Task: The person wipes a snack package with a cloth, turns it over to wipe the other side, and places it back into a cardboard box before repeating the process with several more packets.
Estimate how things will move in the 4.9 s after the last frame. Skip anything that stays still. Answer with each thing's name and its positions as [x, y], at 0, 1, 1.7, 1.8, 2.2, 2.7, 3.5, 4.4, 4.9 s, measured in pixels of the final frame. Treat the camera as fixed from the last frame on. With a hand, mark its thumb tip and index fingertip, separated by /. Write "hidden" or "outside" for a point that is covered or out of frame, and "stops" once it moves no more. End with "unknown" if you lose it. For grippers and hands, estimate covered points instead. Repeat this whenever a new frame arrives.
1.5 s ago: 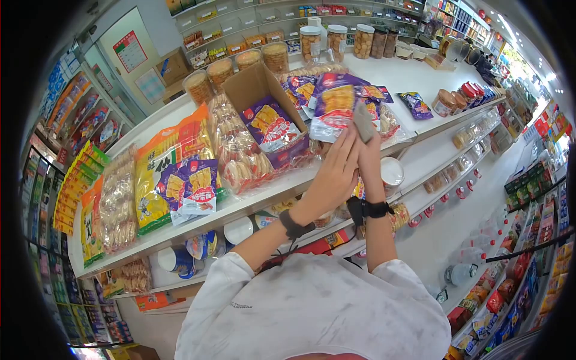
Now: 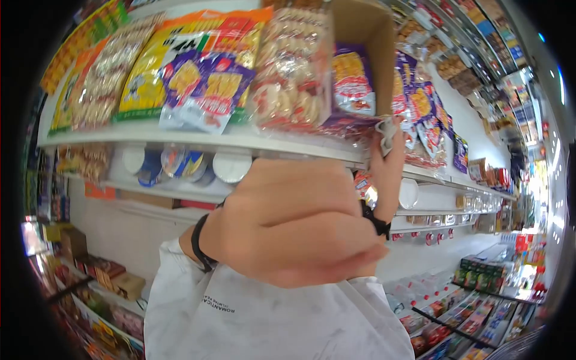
gray cleaning cloth: [387, 135] [407, 145] [383, 67] [365, 65] [363, 68] [410, 102] [420, 146] [442, 149] [432, 159]
purple and white snack packet: [352, 81] [352, 81] [352, 81] [352, 81] [352, 81] [372, 60] [247, 128] [240, 137] [262, 141]
left hand: [361, 238]/[355, 238] [328, 199]/[332, 189] [367, 125]/[380, 99] [362, 127]/[372, 105] [363, 129]/[371, 112] [356, 122]/[365, 83] [249, 124]/[294, 127] [246, 130]/[276, 131] [234, 127]/[278, 122]
right hand: [377, 138]/[393, 117] [399, 146]/[406, 137] [375, 76]/[388, 60] [363, 79]/[372, 68] [362, 78]/[369, 74] [403, 103]/[408, 92] [413, 146]/[421, 146] [437, 142]/[439, 141] [433, 170]/[435, 158]

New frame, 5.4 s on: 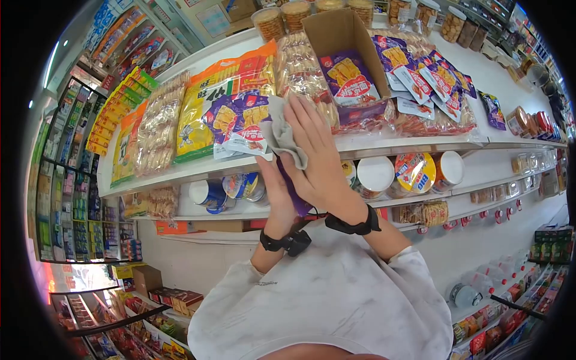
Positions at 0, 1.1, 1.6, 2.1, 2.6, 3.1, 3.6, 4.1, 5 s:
gray cleaning cloth: [284, 133] [279, 145] [288, 167] [332, 149] [325, 132] [335, 130] [288, 178] [323, 162] [364, 143]
purple and white snack packet: [294, 180] [278, 131] [273, 130] [297, 144] [312, 146] [334, 173] [287, 128] [294, 140] [332, 149]
left hand: [255, 159]/[266, 130] [251, 162]/[256, 140] [234, 147]/[266, 136] [260, 131]/[271, 122] [289, 155]/[316, 131] [317, 154]/[340, 145] [255, 145]/[262, 124] [261, 128]/[272, 125] [331, 152]/[336, 134]
right hand: [283, 160]/[289, 110] [288, 174]/[288, 125] [293, 201]/[278, 161] [329, 165]/[324, 137] [323, 154]/[340, 98] [336, 139]/[347, 117] [295, 200]/[277, 167] [323, 155]/[319, 142] [356, 140]/[360, 127]

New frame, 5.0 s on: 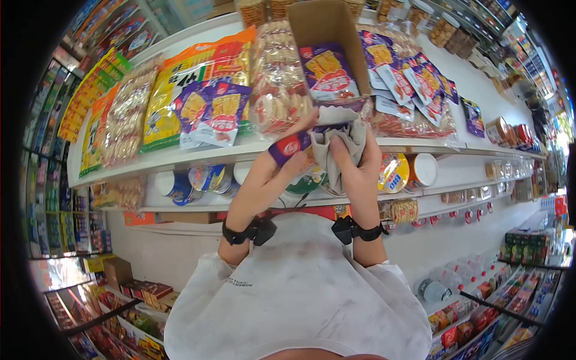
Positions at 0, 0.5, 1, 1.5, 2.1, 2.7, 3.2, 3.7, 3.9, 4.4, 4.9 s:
gray cleaning cloth: [340, 144] [395, 161] [397, 178] [409, 184] [405, 185] [402, 185] [413, 184] [411, 194] [405, 184] [419, 101] [413, 88]
purple and white snack packet: [304, 147] [357, 169] [389, 135] [414, 145] [407, 149] [404, 151] [414, 148] [410, 146] [412, 133] [405, 63] [387, 61]
left hand: [304, 151]/[311, 131] [333, 195]/[332, 183] [333, 165]/[340, 143] [329, 293]/[339, 317] [326, 295]/[320, 310] [321, 254]/[334, 242] [362, 176]/[369, 137] [381, 175]/[396, 145] [389, 160]/[405, 142] [399, 156]/[417, 122] [378, 141]/[397, 127]
right hand: [331, 140]/[337, 126] [393, 147]/[391, 140] [400, 166]/[409, 158] [420, 168]/[424, 164] [414, 171]/[419, 166] [411, 170]/[416, 164] [419, 176]/[422, 172] [412, 182]/[419, 177] [408, 173]/[415, 167] [415, 103]/[424, 92] [407, 94]/[422, 85]

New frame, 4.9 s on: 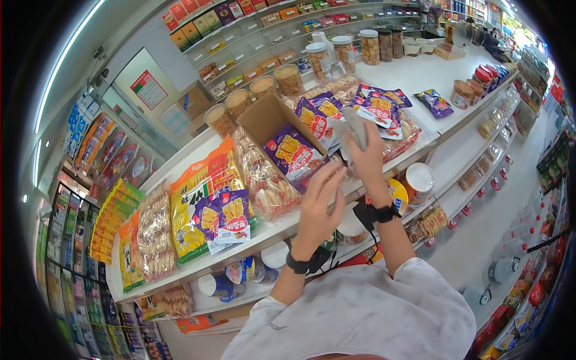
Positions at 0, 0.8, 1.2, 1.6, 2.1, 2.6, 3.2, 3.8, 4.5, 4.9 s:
gray cleaning cloth: [352, 129] [352, 152] [358, 162] [362, 172] [343, 195] [356, 188] [351, 198] [349, 197] [284, 238] [264, 247]
purple and white snack packet: [292, 151] [290, 147] [293, 151] [264, 152] [305, 203] [310, 213] [321, 224] [317, 218] [266, 232] [231, 238]
left hand: [339, 188]/[344, 170] [301, 168]/[294, 137] [304, 167]/[298, 137] [276, 149]/[262, 134] [284, 220]/[282, 195] [291, 220]/[291, 213] [315, 232]/[318, 222] [320, 226]/[304, 205] [280, 254]/[258, 207] [249, 265]/[255, 232]
right hand: [350, 136]/[357, 121] [354, 150]/[353, 141] [359, 157]/[358, 149] [368, 165]/[363, 157] [334, 196]/[331, 181] [349, 184]/[348, 176] [341, 194]/[340, 191] [337, 202]/[348, 182] [357, 243]/[352, 252] [391, 272]/[389, 278]

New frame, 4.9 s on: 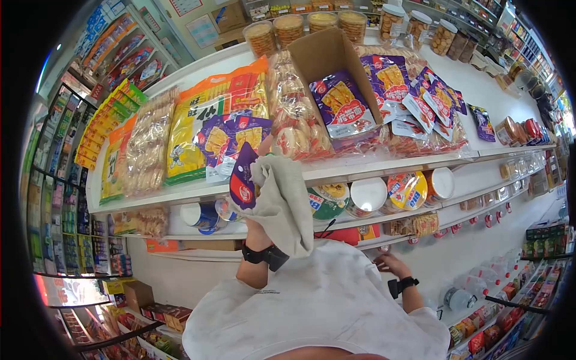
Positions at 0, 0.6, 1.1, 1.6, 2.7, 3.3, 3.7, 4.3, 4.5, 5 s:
gray cleaning cloth: [284, 200] [290, 197] [272, 189] [252, 181] [282, 191] [354, 186] [328, 210] [354, 178] [317, 202] [368, 176]
purple and white snack packet: [246, 178] [255, 173] [239, 169] [250, 179] [257, 160] [299, 157] [276, 167] [311, 169] [293, 147] [350, 184]
left hand: [263, 220]/[274, 176] [261, 199]/[278, 164] [249, 173]/[281, 138] [247, 154]/[283, 127] [252, 179]/[275, 157] [306, 191]/[291, 154] [284, 196]/[289, 167] [292, 206]/[305, 169] [273, 198]/[295, 162] [333, 184]/[325, 136]
right hand: [380, 258]/[374, 262] [387, 286]/[386, 288] [390, 286]/[390, 288] [390, 287]/[390, 288] [386, 268]/[383, 274] [355, 240]/[359, 175] [334, 248]/[338, 194] [350, 228]/[351, 172] [317, 258]/[304, 209] [366, 189]/[361, 163]

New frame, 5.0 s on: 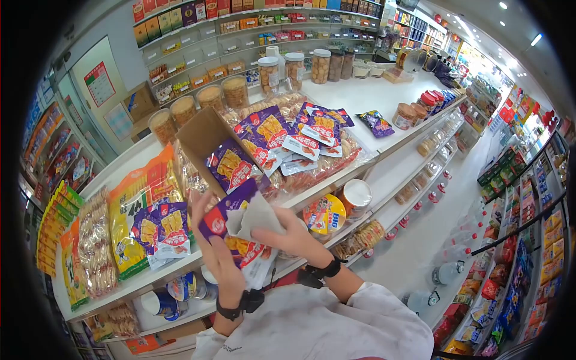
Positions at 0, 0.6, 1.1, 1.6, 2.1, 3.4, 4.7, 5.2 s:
gray cleaning cloth: [255, 219] [244, 198] [251, 224] [253, 237] [238, 218] [292, 208] [281, 145] [259, 151]
purple and white snack packet: [239, 229] [235, 216] [229, 224] [227, 223] [219, 210] [258, 199] [264, 137] [266, 139]
left hand: [217, 233]/[207, 201] [231, 243]/[231, 216] [238, 233]/[225, 217] [201, 217]/[206, 206] [216, 218]/[214, 206] [249, 227]/[239, 212] [302, 215]/[303, 192] [232, 182]/[230, 170]
right hand: [254, 229]/[248, 211] [242, 251]/[231, 209] [247, 232]/[249, 198] [256, 241]/[251, 219] [267, 246]/[230, 225] [281, 216]/[279, 206] [275, 152]/[283, 147] [259, 158]/[262, 139]

